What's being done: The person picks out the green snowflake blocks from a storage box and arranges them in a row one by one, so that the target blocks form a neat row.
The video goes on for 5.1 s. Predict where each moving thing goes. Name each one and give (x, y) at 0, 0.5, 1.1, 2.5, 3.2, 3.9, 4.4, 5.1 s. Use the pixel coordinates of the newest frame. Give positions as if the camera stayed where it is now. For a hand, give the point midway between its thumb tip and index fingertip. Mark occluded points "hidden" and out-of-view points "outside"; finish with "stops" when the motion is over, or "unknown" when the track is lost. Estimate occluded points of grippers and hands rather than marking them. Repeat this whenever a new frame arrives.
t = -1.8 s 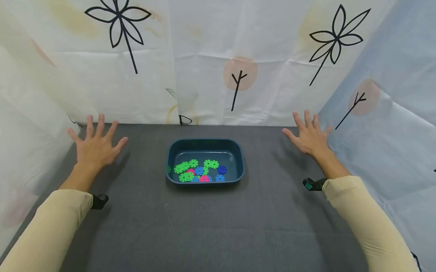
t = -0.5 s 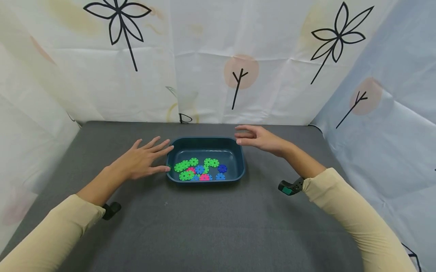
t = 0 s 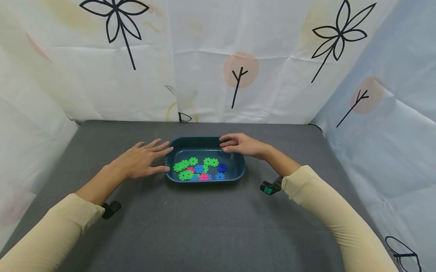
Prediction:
green snowflake block: (215, 162) (215, 162) (214, 165) hidden hidden (225, 175) (238, 156) (251, 154)
right hand: (221, 145) (213, 150) (210, 155) (206, 173) (206, 177) (218, 167) (236, 148) (251, 148)

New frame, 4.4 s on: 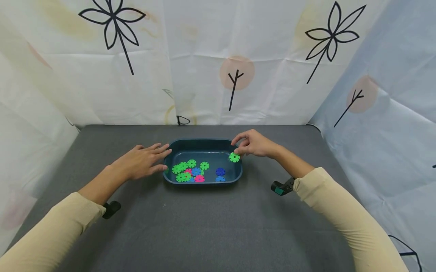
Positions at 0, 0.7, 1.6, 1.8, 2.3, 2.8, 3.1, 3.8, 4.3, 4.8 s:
green snowflake block: (234, 157) (248, 155) (245, 158) stops
right hand: (232, 149) (249, 150) (246, 154) (246, 154) (248, 146) (230, 135) (218, 145) (202, 160) (202, 168) (202, 176)

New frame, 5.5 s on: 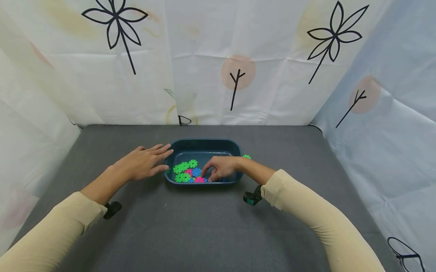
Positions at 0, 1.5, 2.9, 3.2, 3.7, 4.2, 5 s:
right hand: (204, 180) (253, 147) (258, 153) (257, 153) (252, 140) (230, 136) (199, 158)

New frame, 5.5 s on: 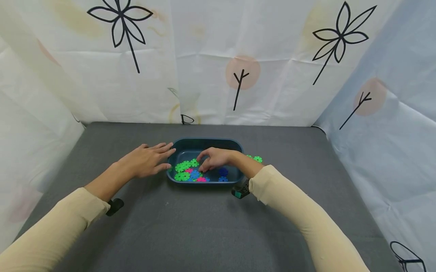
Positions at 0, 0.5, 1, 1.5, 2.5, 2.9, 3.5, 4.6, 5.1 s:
green snowflake block: (200, 174) (195, 179) hidden hidden (210, 174) (232, 161) (264, 149) (266, 161) (266, 161)
right hand: (197, 167) (192, 172) (189, 178) (188, 177) (207, 167) (232, 153) (266, 142) (270, 154) (262, 136)

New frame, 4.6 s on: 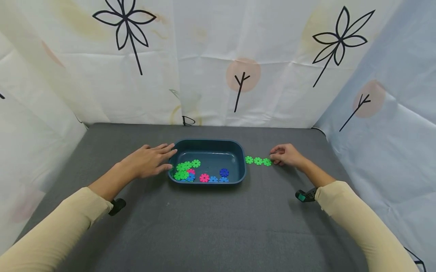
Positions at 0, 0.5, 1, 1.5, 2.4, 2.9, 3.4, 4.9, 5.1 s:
right hand: (270, 155) (263, 137) (235, 135) (202, 145) (180, 167) (178, 174) (179, 177) (181, 174) (188, 170)

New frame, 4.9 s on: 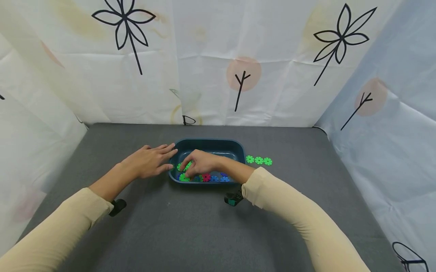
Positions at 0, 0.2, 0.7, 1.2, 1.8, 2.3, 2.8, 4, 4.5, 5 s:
green snowflake block: (184, 178) (190, 176) (220, 163) (251, 157) (274, 161) stops
right hand: (181, 174) (188, 170) (220, 158) (253, 154) (277, 159) (281, 160) (281, 157) (230, 138) (203, 160) (194, 169)

